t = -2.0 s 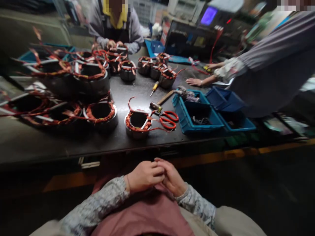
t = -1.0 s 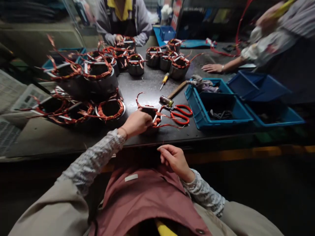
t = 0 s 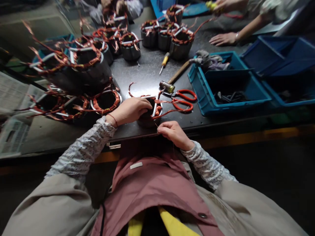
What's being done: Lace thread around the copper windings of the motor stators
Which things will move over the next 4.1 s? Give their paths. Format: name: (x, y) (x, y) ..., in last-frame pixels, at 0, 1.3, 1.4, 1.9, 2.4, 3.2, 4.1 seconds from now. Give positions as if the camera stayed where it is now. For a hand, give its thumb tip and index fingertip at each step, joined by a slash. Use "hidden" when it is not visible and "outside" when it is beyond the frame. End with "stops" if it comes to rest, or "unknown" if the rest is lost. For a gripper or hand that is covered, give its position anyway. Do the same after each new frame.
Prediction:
tan lacing thread: (156, 125) (154, 124) (158, 125) (151, 127) (151, 131) hidden hidden
left hand: (147, 110)/(152, 110) (159, 133)/(161, 136) (160, 133)/(161, 137) (154, 137)/(158, 137) (154, 145)/(159, 145) (152, 119)/(156, 124) (152, 121)/(158, 124)
right hand: (157, 129)/(158, 134) (159, 135)/(158, 140) (164, 133)/(162, 136) (151, 125)/(153, 131) (149, 124)/(154, 125) (158, 123)/(153, 124) (160, 124)/(156, 125)

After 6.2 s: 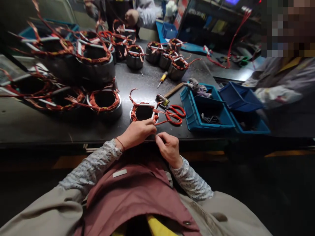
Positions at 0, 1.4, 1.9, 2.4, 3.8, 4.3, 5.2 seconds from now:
copper-wound motor stator: (144, 116) (145, 118) (145, 118) (147, 118) (153, 118) (151, 117) (151, 122)
tan lacing thread: (155, 134) (163, 141) (190, 152) (214, 163) (155, 135) (152, 128) (158, 138)
left hand: (155, 131)/(154, 133) (149, 129)/(151, 125) (145, 129)/(148, 125) (147, 130)/(149, 125) (146, 116)/(149, 116) (147, 120)/(146, 124) (171, 158)/(170, 164)
right hand: (156, 136)/(156, 143) (189, 147)/(184, 154) unknown

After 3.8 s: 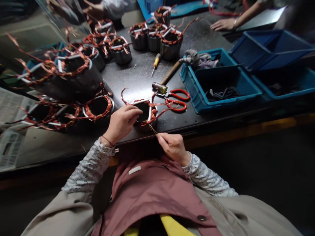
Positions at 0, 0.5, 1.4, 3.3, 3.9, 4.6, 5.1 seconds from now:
copper-wound motor stator: (144, 114) (144, 113) (142, 120) (147, 114) stops
tan lacing thread: (154, 130) (149, 124) (152, 135) (214, 170) (159, 134) (154, 125) (156, 129)
left hand: (138, 114)/(142, 113) (143, 117)/(142, 121) (168, 155)/(171, 161) (148, 124)/(149, 119) (139, 120)/(144, 116) (147, 114)/(148, 116) (146, 110)/(143, 114)
right hand: (159, 136)/(157, 142) (151, 127)/(152, 135) (162, 140)/(154, 136) (225, 154)/(215, 143) (164, 143)/(164, 151) (155, 126)/(156, 135) (156, 124)/(156, 129)

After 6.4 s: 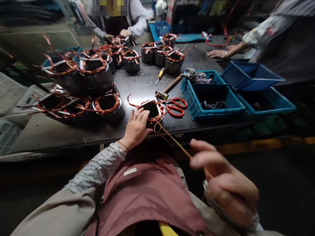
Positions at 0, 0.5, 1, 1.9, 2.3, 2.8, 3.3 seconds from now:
copper-wound motor stator: (151, 113) (153, 117) (153, 114) (161, 111) stops
tan lacing thread: (175, 140) (179, 154) (184, 168) (167, 131) stops
left hand: (151, 128)/(153, 116) (156, 121)/(156, 119) (147, 123)/(149, 117) (157, 119)/(156, 118) stops

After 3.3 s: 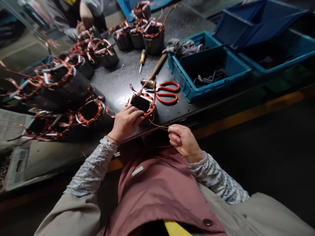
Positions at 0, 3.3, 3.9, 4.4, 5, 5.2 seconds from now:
tan lacing thread: (159, 127) (165, 146) (155, 130) (150, 122) (152, 130) (152, 130)
left hand: (145, 116)/(144, 114) (144, 122)/(146, 115) (135, 117)/(139, 114) unknown
right hand: (169, 128)/(172, 133) (188, 130)/(185, 120) (158, 140)/(157, 141) (147, 127)/(149, 129) (161, 131)/(162, 135) (160, 128)/(157, 136)

